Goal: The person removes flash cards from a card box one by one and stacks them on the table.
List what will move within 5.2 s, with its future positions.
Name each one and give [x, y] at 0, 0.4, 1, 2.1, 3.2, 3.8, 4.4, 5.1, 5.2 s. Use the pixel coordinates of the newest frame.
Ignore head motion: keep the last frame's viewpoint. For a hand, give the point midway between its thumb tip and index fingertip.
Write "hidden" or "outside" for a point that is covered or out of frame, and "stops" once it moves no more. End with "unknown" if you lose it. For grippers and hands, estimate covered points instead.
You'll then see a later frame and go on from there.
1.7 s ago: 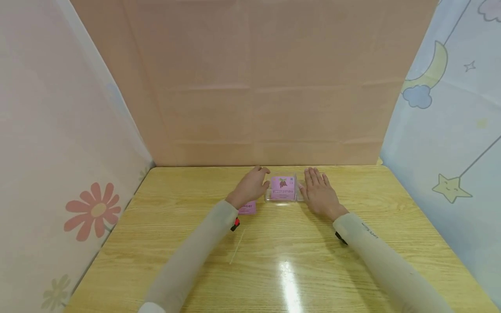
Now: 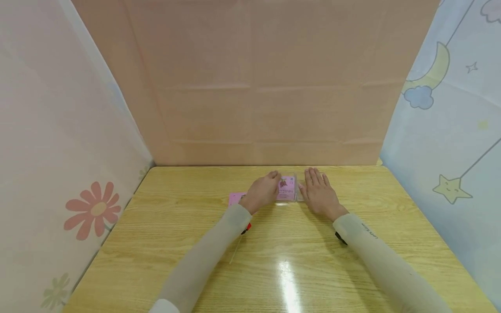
pink flash card with dark red picture: [286, 188] [286, 188] [287, 188] [286, 187] [285, 186] [281, 183] [272, 176] [260, 183] [258, 184]
left hand: [283, 182] [283, 183] [284, 184] [284, 184] [285, 184] [279, 176] [268, 171] [253, 176] [251, 177]

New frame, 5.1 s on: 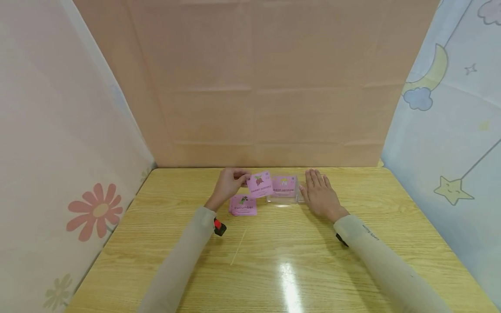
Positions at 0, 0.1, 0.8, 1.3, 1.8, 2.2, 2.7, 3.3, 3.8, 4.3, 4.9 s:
pink flash card with dark red picture: [260, 184] [258, 185] [253, 192] [247, 201] stops
left hand: [253, 177] [251, 178] [246, 185] [242, 193] [239, 195] [240, 195] [240, 195] [243, 189] [251, 184] [258, 179] [270, 181]

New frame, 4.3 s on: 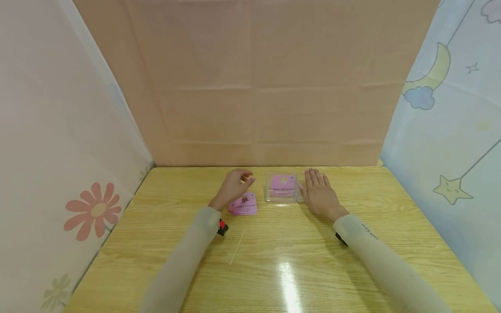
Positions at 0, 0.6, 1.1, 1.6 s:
left hand: [258, 178] [270, 180] [279, 182] [283, 180]

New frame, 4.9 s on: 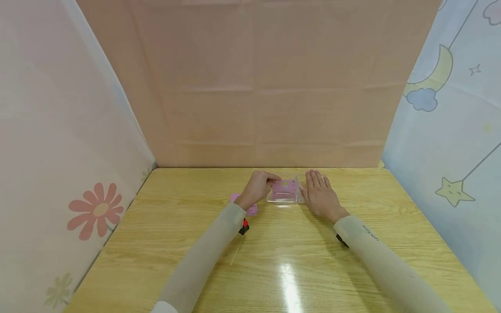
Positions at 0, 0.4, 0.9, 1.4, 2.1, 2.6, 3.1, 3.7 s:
pink flash card with pale yellow picture: [285, 187] [281, 181] [274, 178] [264, 183] [252, 196] [248, 200] [247, 204] [246, 204]
left hand: [281, 181] [276, 175] [268, 172] [256, 176] [247, 187] [243, 192] [242, 196] [239, 191]

